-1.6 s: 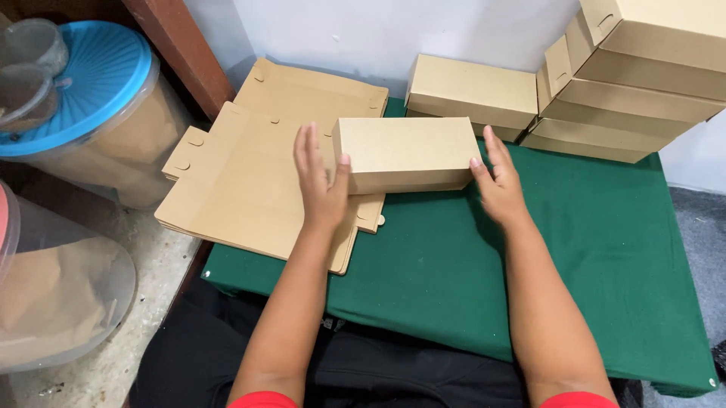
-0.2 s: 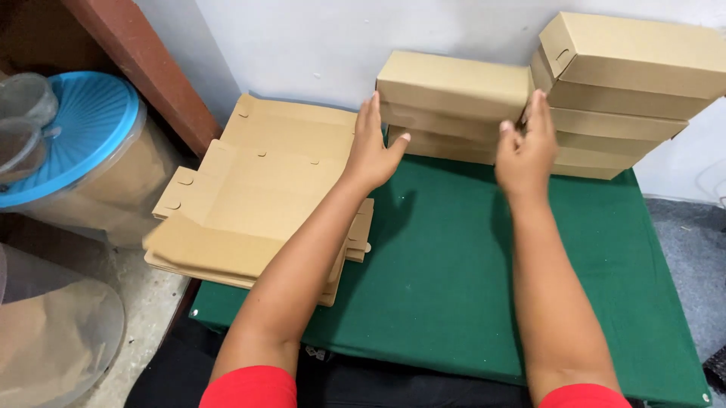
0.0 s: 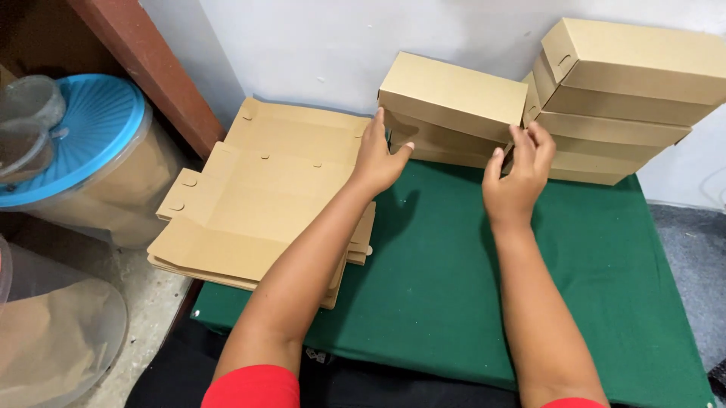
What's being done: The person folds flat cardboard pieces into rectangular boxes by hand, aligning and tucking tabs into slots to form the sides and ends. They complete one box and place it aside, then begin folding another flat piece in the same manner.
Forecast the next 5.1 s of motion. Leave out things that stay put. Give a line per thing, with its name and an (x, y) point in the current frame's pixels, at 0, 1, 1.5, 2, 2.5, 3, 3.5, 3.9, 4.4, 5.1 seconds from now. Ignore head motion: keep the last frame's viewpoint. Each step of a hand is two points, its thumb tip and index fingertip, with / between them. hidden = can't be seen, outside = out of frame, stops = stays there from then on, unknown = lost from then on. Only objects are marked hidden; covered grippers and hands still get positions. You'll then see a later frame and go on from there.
die-cut brown cardboard box blank: (272, 193) (272, 193) (272, 193) (272, 193) (269, 196) (267, 193) (269, 198) (267, 198) (270, 193) (284, 183)
left hand: (410, 142)/(379, 108) (382, 186)/(353, 152) (375, 256)/(337, 203) (361, 246)/(344, 216) (325, 217)/(330, 221) (280, 203)/(291, 222) (335, 242)/(334, 220) (329, 272)/(330, 224) (297, 236)/(305, 236) (309, 235)/(319, 231)
right hand: (504, 147)/(512, 127) (435, 191)/(430, 188) (382, 226)/(373, 212) (383, 226)/(373, 211) (373, 242)/(360, 224) (371, 245)/(355, 230) (371, 245)/(361, 225) (362, 247)/(356, 221) (354, 259)/(350, 239) (386, 213)/(370, 197)

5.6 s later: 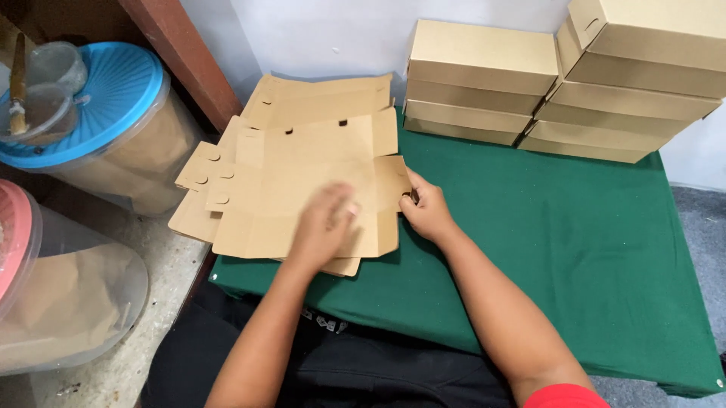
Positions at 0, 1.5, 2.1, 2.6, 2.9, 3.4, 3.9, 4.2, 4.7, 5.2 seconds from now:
die-cut brown cardboard box blank: (311, 168) (409, 146) (403, 147) (418, 156) (422, 151) (419, 151) (419, 157) (415, 158) stops
left hand: (352, 211)/(352, 191) (331, 156)/(316, 123) (346, 212)/(345, 205) (348, 191)/(349, 161) (367, 194)/(367, 173) (384, 191)/(382, 177) (384, 199)/(381, 177) (387, 202)/(389, 176) (368, 194)/(349, 169) (339, 188)/(328, 166)
right hand: (403, 200)/(394, 164) (401, 221)/(398, 203) (439, 220)/(434, 220) (450, 203)/(465, 189) (432, 200)/(427, 186) (417, 214)/(421, 198) (423, 205)/(446, 179) (391, 200)/(403, 173) (479, 214)/(506, 189) (473, 211)/(495, 186)

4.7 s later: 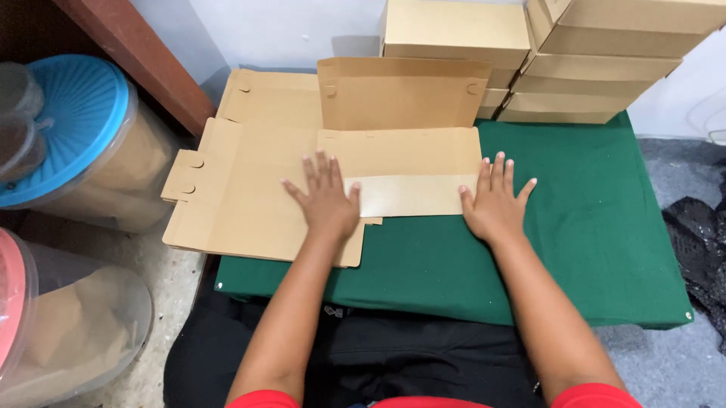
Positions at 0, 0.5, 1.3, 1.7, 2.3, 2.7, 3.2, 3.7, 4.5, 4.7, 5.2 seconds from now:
left hand: (356, 185)/(334, 161) (328, 183)/(313, 161) (388, 191)/(384, 167) (398, 191)/(393, 167) (388, 197)/(384, 171) (399, 200)/(396, 173) (402, 196)/(401, 172) (407, 198)/(406, 173) (355, 180)/(344, 157) (402, 199)/(400, 176) (403, 199)/(402, 174)
right hand: (464, 190)/(486, 163) (457, 188)/(476, 161) (402, 197)/(409, 169) (401, 195)/(408, 165) (399, 199)/(405, 170) (401, 203)/(409, 175) (404, 195)/(407, 169) (408, 198)/(417, 169) (453, 185)/(470, 160) (403, 203)/(410, 174) (404, 199)/(409, 169)

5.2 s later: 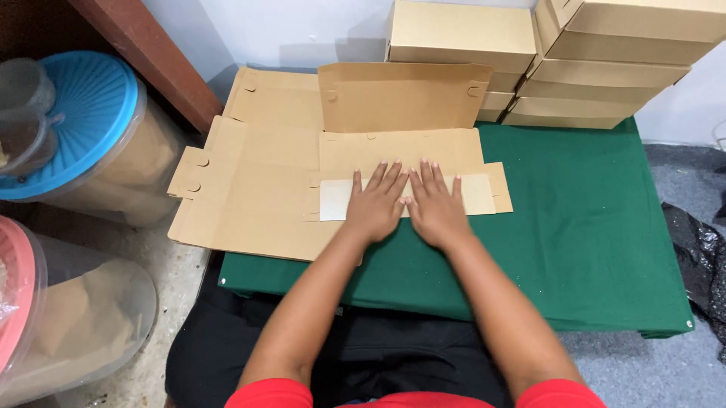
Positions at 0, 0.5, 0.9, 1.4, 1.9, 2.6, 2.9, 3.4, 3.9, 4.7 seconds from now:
die-cut brown cardboard box blank: (402, 144) (402, 143) (405, 147) (401, 145) (399, 145) (422, 179) (427, 182) (428, 181) (426, 176) (429, 170)
left hand: (405, 200)/(405, 175) (395, 199)/(400, 176) (407, 203)/(403, 178) (410, 210)/(404, 183) (382, 222)/(363, 176) (378, 184)/(356, 180) (383, 178)/(362, 172) (383, 171)/(365, 167) (399, 219)/(404, 188) (397, 196)/(400, 178)
right hand: (407, 200)/(412, 171) (406, 204)/(411, 173) (410, 201)/(416, 175) (416, 204)/(419, 176) (433, 211)/(438, 186) (455, 185)/(475, 193) (452, 181)/(469, 191) (450, 182)/(468, 188) (430, 201)/(432, 186) (447, 197)/(438, 185)

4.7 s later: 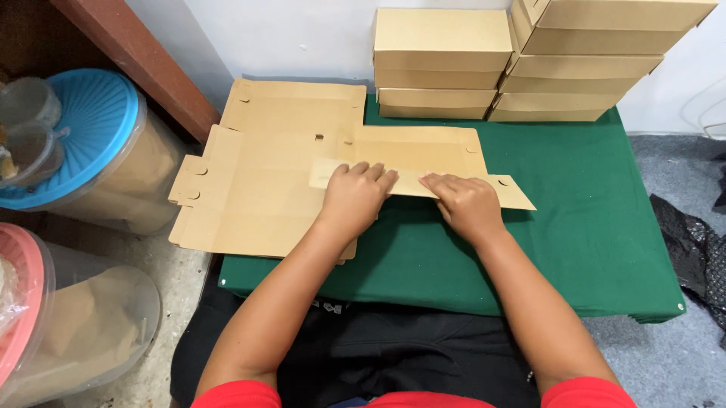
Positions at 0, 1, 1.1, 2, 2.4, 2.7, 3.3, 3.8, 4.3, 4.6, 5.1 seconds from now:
die-cut brown cardboard box blank: (416, 168) (409, 187) (410, 186) (408, 187) (410, 188) stops
left hand: (387, 194)/(389, 176) (387, 204)/(381, 179) (386, 204)/(380, 179) (384, 198)/(380, 174) (416, 210)/(414, 183) (407, 208)/(400, 183) (416, 211)/(406, 185) (417, 220)/(414, 189) (411, 190)/(398, 167) (415, 203)/(408, 178) (408, 199)/(401, 173)
right hand: (435, 193)/(425, 181) (434, 189)/(447, 165) (447, 189)/(463, 164) (436, 199)/(449, 172) (419, 206)/(423, 179) (423, 218)/(427, 183) (420, 207)/(436, 178) (419, 188)/(421, 163) (418, 214)/(423, 184) (420, 191)/(430, 168) (407, 198)/(424, 165)

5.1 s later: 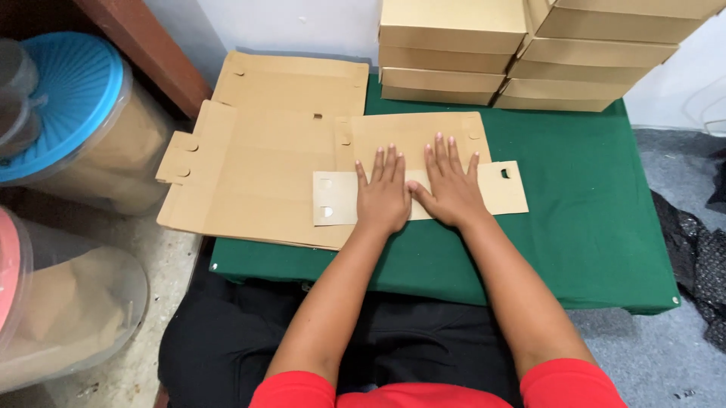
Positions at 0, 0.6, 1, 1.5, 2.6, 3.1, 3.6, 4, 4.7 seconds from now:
die-cut brown cardboard box blank: (415, 171) (415, 174) (412, 174) (417, 175) (414, 198) (414, 171) (450, 112) (498, 107) (445, 154)
left hand: (409, 183)/(402, 156) (398, 192)/(401, 165) (407, 200)/(399, 168) (413, 200)/(412, 172) (377, 201)/(358, 163) (397, 200)/(358, 163) (398, 174)/(368, 119) (384, 153)/(340, 102) (399, 207)/(400, 198)
right hand: (408, 183)/(427, 149) (418, 177)/(440, 148) (406, 181)/(430, 149) (417, 185)/(430, 159) (455, 163)/(464, 155) (479, 162)/(476, 157) (502, 161)/(509, 148) (472, 189)/(490, 178) (459, 181)/(458, 165)

